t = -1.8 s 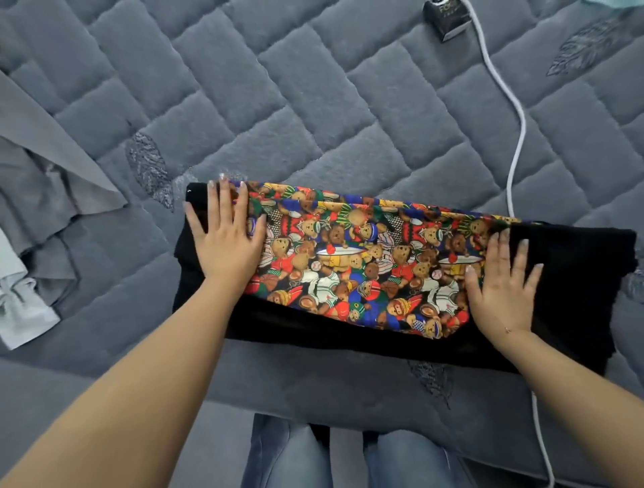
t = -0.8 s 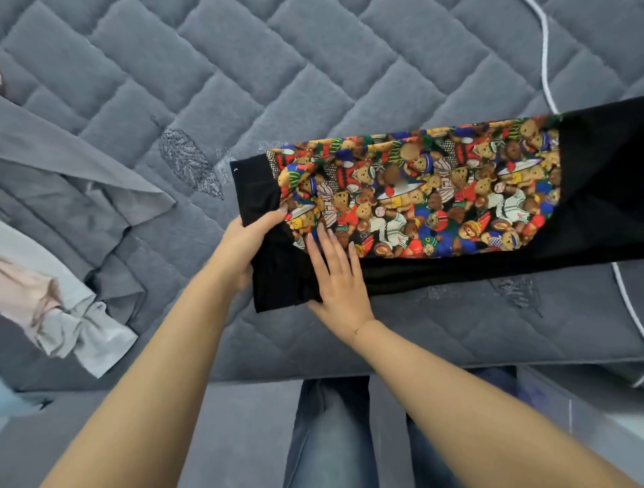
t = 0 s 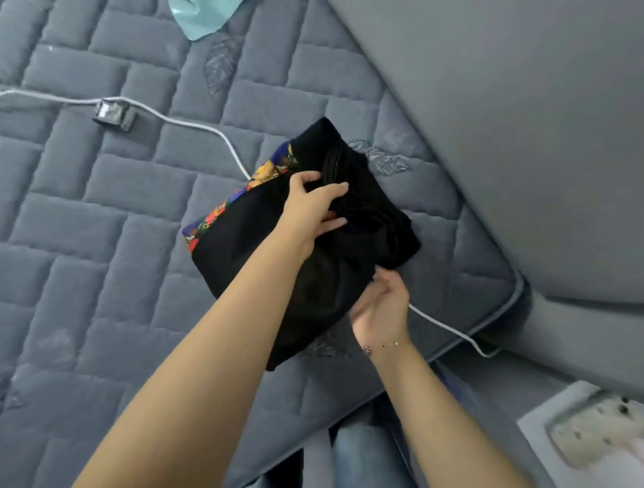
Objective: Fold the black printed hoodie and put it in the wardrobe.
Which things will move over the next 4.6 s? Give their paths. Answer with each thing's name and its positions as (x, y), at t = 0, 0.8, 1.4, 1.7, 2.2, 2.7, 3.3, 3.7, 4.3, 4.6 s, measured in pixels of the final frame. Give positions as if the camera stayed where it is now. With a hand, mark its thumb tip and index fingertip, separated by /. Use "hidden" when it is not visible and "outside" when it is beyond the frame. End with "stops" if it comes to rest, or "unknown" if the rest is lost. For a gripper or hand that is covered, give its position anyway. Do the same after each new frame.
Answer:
black hoodie with colorful bear print: (307, 241) (323, 256) (45, 195) (167, 300) (186, 298) (177, 304) (178, 303) (168, 306) (161, 313) (135, 344)
left hand: (347, 185)/(326, 172) (343, 156)/(324, 169) outside (108, 461)/(115, 429) (119, 404)/(127, 407) (92, 379)/(68, 364) (143, 277)/(117, 259) (116, 377)/(111, 379) (141, 416)/(148, 414) (174, 419)/(169, 424)
right hand: (370, 267)/(352, 251) (392, 227)/(390, 239) (93, 213)/(94, 184) (256, 357)/(224, 343) (226, 328)/(248, 325) (204, 290)/(195, 261) (155, 249)/(143, 223) (181, 268)/(181, 232) (245, 336)/(246, 306) (160, 343)/(148, 344)

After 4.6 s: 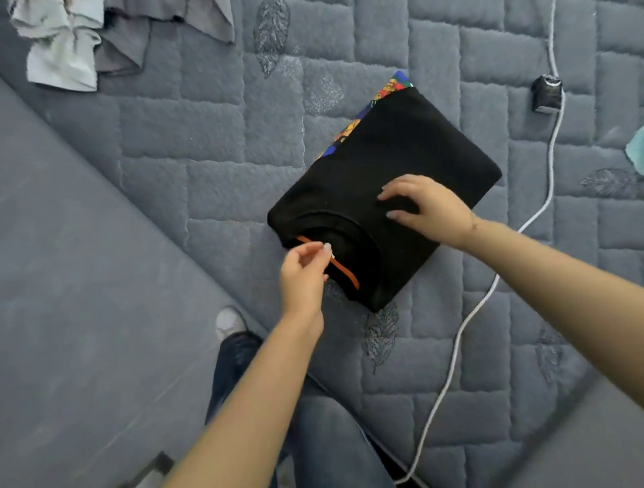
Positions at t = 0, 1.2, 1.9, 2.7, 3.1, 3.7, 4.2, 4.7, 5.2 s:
black hoodie with colorful bear print: (382, 191) (313, 269) outside hidden hidden hidden hidden hidden hidden
left hand: (326, 248)/(322, 246) (265, 284)/(261, 278) unknown
right hand: (390, 217)/(381, 201) (336, 232)/(337, 226) unknown

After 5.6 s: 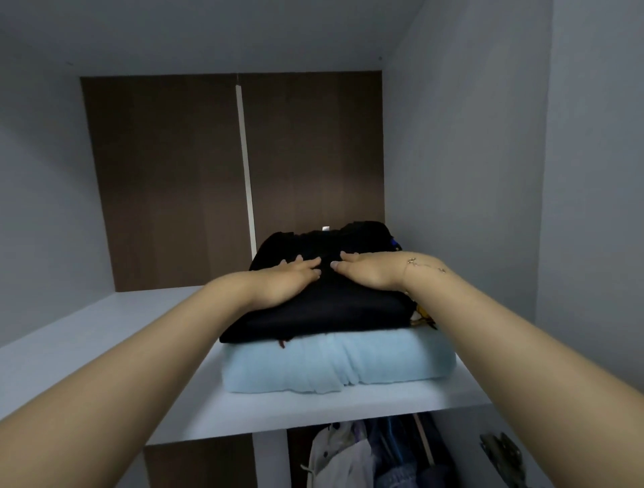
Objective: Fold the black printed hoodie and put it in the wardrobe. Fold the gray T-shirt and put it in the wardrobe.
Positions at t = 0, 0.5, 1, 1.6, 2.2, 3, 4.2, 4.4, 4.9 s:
left hand: (316, 270)/(319, 256) (241, 361)/(240, 281) unknown
right hand: (330, 262)/(340, 252) (306, 348)/(328, 268) unknown

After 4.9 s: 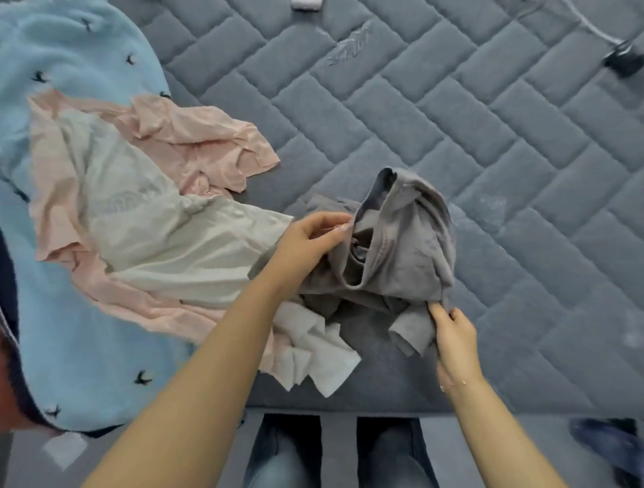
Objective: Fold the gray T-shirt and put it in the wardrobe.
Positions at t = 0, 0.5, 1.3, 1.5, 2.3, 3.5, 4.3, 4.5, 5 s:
gray T-shirt: (382, 257) (384, 263) (473, 223) outside hidden outside (638, 279) (628, 283) (569, 280)
left hand: (344, 230)/(350, 224) (367, 252)/(358, 247) (323, 31)/(338, 59) unknown
right hand: (428, 296)/(423, 304) (473, 284)/(469, 269) outside unknown

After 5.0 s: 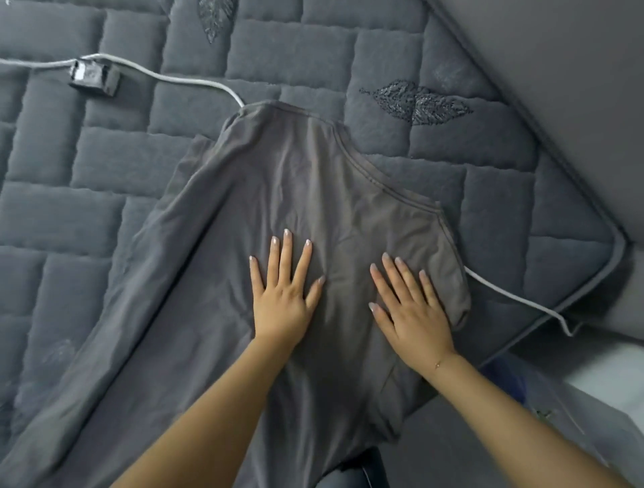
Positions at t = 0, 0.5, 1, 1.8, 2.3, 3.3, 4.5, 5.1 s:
gray T-shirt: (262, 322) (262, 322) (257, 344) (252, 318) (257, 325) (237, 296) stops
left hand: (317, 279)/(303, 243) (339, 406)/(332, 373) (335, 476)/(340, 460) outside outside outside (284, 359)/(281, 357) (302, 334)/(276, 331)
right hand: (376, 303)/(378, 265) (448, 383)/(469, 355) (518, 395)/(532, 411) (470, 321)/(467, 318) (477, 336)/(470, 328) (292, 378)/(282, 351) (351, 256)/(357, 234) (378, 280)/(378, 269)

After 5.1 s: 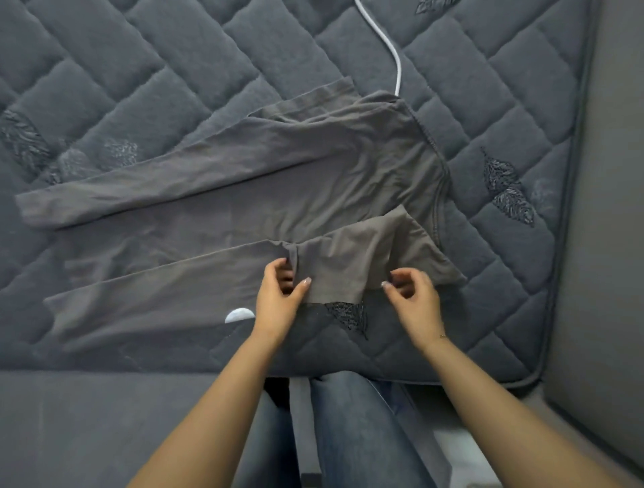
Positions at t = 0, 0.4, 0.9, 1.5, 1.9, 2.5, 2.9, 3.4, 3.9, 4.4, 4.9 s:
gray T-shirt: (267, 211) (260, 209) (269, 215) (264, 214) (248, 221) (254, 226) (255, 221) (258, 219) (256, 224) (259, 212) (267, 224)
left hand: (308, 279)/(290, 263) (350, 256)/(339, 225) (322, 263)/(305, 250) (218, 321)/(229, 326) (211, 330)/(223, 336) (297, 250)/(296, 266) (310, 291)/(298, 287) (302, 306)/(295, 306) (321, 316)/(320, 305) (306, 257)/(309, 234) (179, 186)/(165, 163)
right hand: (385, 285)/(391, 278) (423, 261)/(433, 262) (438, 285)/(451, 288) (331, 299)/(327, 309) (348, 303)/(347, 311) (404, 259)/(405, 264) (401, 276)/(412, 267) (426, 279)/(436, 280) (422, 279)/(426, 250) (367, 257)/(370, 227) (293, 125)/(282, 102)

